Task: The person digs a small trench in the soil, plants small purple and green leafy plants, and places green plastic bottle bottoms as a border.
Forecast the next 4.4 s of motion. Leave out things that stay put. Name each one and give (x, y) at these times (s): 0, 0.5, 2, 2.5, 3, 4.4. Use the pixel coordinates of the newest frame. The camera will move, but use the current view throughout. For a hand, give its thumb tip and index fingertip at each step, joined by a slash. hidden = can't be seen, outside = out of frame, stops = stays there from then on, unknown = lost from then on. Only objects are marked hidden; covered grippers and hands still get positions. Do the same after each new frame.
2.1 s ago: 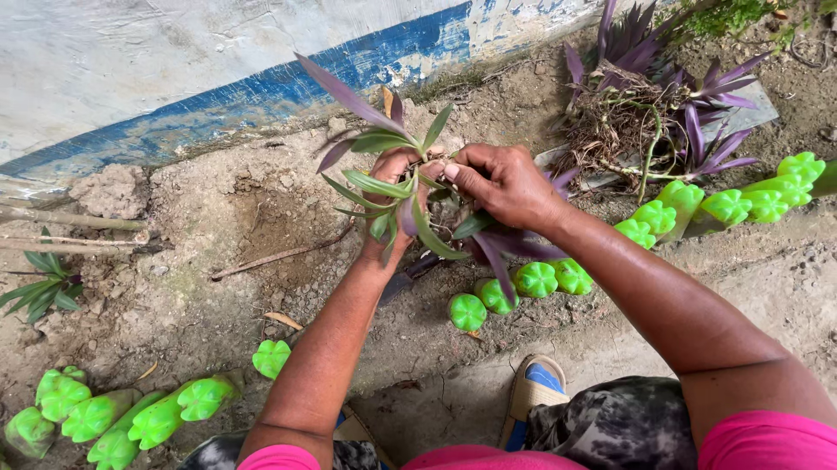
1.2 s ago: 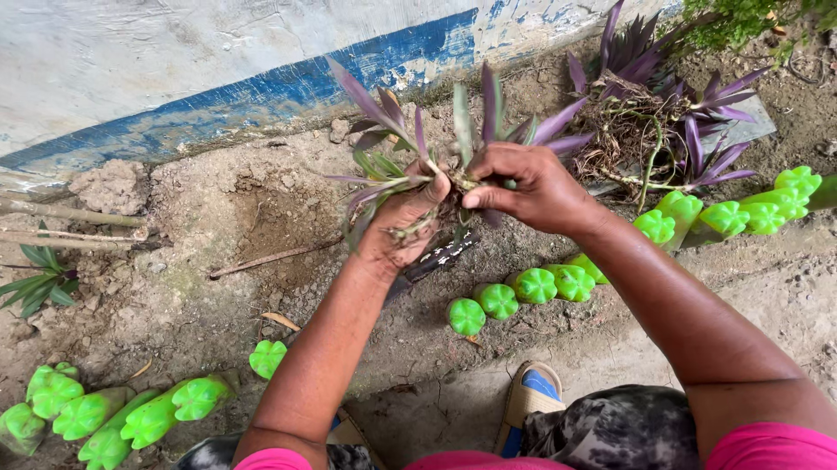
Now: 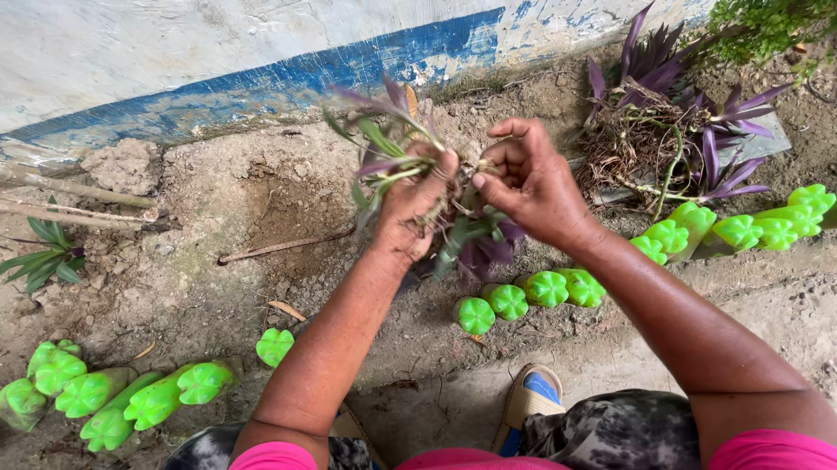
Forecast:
small green and purple plant: (392, 146) (396, 144) (494, 122) (466, 176) (446, 137) (425, 138)
leafy purple and green plant clump: (481, 238) (558, 143) hidden (510, 158) stops
left hand: (447, 158)/(445, 162) (451, 190)/(441, 161) (438, 167)/(432, 153) (459, 210)/(458, 210) (483, 180)/(480, 167) (423, 174)/(441, 167)
right hand: (478, 178)/(495, 129) (494, 222)/(483, 159) (480, 157)/(484, 138) (465, 203)/(459, 201) (477, 181)/(497, 164) (463, 186)/(468, 183)

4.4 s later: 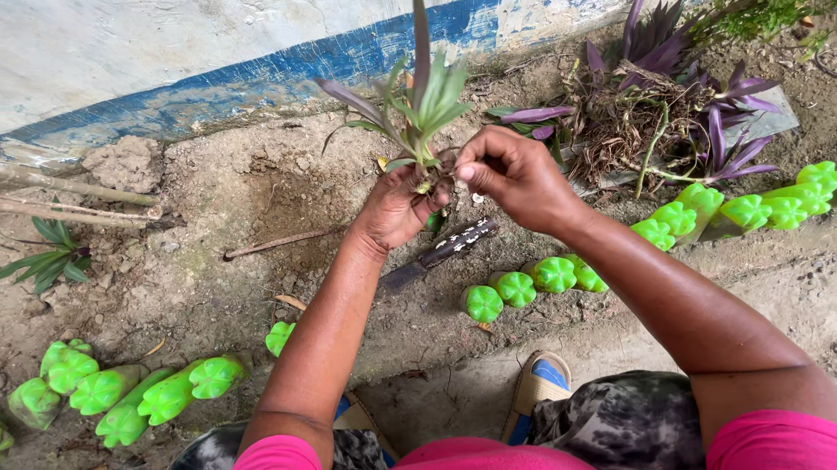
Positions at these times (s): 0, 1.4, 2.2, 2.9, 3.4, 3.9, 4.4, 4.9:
small green and purple plant: (418, 128) (526, 96) (421, 52) (367, 77) (368, 116) (399, 111) (446, 86) (334, 134)
left hand: (418, 166)/(437, 158) (461, 162)/(461, 131) (402, 114)/(385, 77) (320, 136)/(326, 134) (354, 172)/(357, 160) (368, 158)/(366, 161) (359, 213)/(370, 211) (320, 214)/(313, 178)
right hand: (459, 177)/(465, 174) (514, 133)/(511, 132) (400, 119)/(401, 103) (350, 110)/(358, 103) (351, 159)/(355, 148) (374, 138)/(389, 144) (425, 109)/(433, 101) (321, 155)/(327, 146)

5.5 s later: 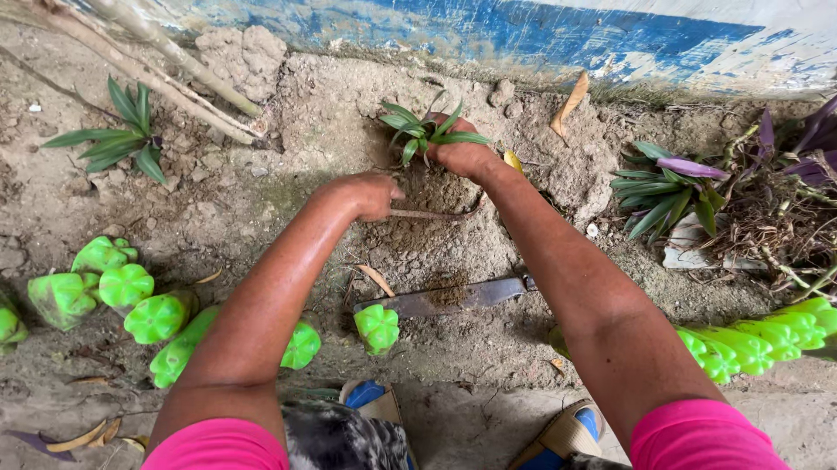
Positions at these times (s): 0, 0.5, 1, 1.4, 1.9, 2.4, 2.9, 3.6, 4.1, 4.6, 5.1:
small green and purple plant: (425, 132) (423, 126) (400, 142) (403, 143) (398, 146) (399, 142) (400, 143) (393, 145) stops
left hand: (369, 212)/(404, 197) (356, 173)/(358, 173) (365, 171)/(362, 165) (388, 178)/(381, 131) (401, 161)/(400, 142) (392, 148)/(399, 154) (395, 143)/(401, 152) (394, 137)/(393, 153) (392, 146)/(394, 153) (386, 147)/(389, 153) (380, 146)/(365, 124)
right hand: (417, 145)/(420, 135) (429, 110)/(424, 110) (404, 159)/(405, 157) (407, 159)/(407, 149) (403, 148)/(406, 117) (439, 212)/(428, 217) (417, 214)/(398, 218) (400, 188)/(395, 192) (420, 151)/(415, 126) (400, 150)/(379, 109) (377, 166)/(381, 142)

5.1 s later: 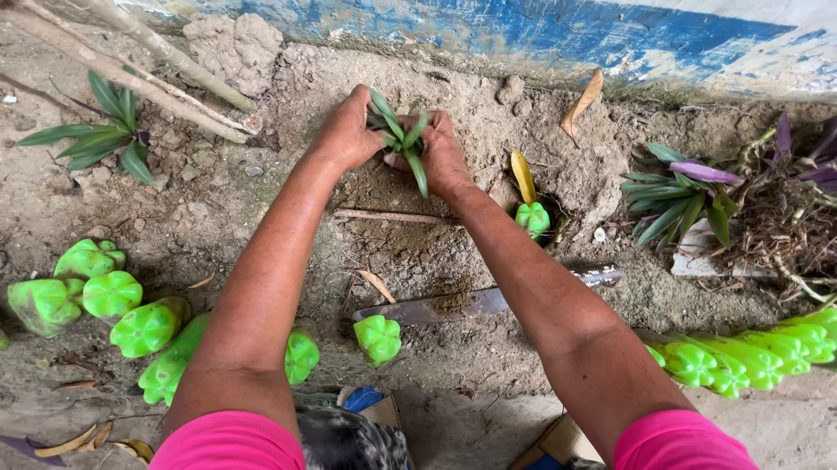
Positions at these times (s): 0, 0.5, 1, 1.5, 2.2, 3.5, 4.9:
small green and purple plant: (403, 137) (420, 135) (418, 132) (415, 138) (409, 162) (406, 148) (406, 148)
machete with patterned handle: (488, 300) (488, 300) (488, 300) (488, 300) (488, 300) (563, 332) (557, 250)
left hand: (394, 137)/(377, 113) (383, 137)/(391, 103) (385, 206)/(363, 174) (390, 156)/(398, 150) (395, 178)/(397, 171) (373, 190)/(353, 195) (380, 190)/(375, 188)
right hand: (388, 158)/(393, 133) (400, 153)/(408, 146) (404, 148)/(413, 139) (408, 159)/(411, 138) (424, 169)/(421, 163) (625, 348)/(590, 300) (579, 266)/(563, 238)

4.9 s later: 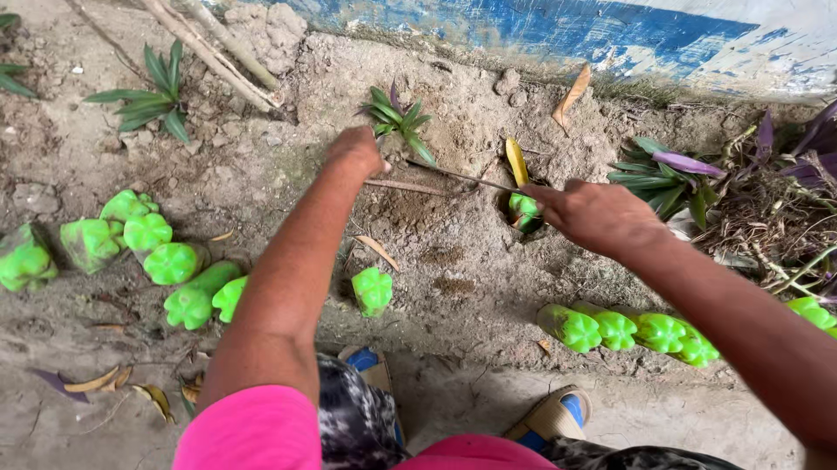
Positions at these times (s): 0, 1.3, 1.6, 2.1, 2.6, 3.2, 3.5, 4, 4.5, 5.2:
machete with patterned handle: (517, 191) (557, 174) (543, 183) (506, 192) (502, 174) (514, 171) (541, 127) (513, 137) (476, 189) (448, 190)
left hand: (373, 163)/(368, 162) (356, 142)/(362, 103) (395, 151)/(399, 108) (384, 142)/(388, 123) (388, 144)/(393, 119) (398, 145)/(384, 85) (353, 128)/(348, 79) (343, 141)/(362, 103) (331, 156)/(328, 124) (338, 148)/(342, 124)
right hand: (544, 215)/(533, 193) (612, 190)/(579, 174) (568, 202)/(555, 176) (549, 233)/(518, 184) (541, 208)/(504, 169) (550, 209)/(526, 165) (565, 146)/(562, 134) (568, 165)/(514, 134) (531, 214)/(477, 187) (491, 209)/(443, 177)

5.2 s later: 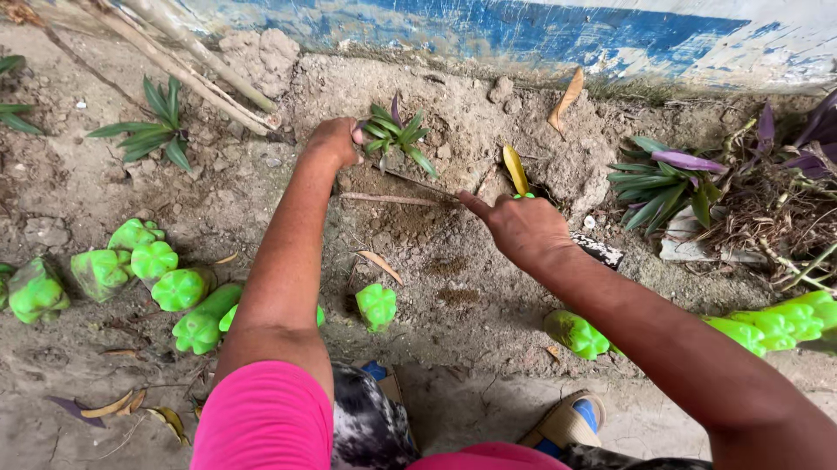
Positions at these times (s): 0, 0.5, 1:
machete with patterned handle: (468, 201) (505, 203) (624, 220)
left hand: (353, 163)/(357, 139) (358, 149)/(375, 134) (351, 106)/(338, 74)
right hand: (513, 217)/(461, 187) (556, 221)/(492, 195) (647, 245)/(642, 216)

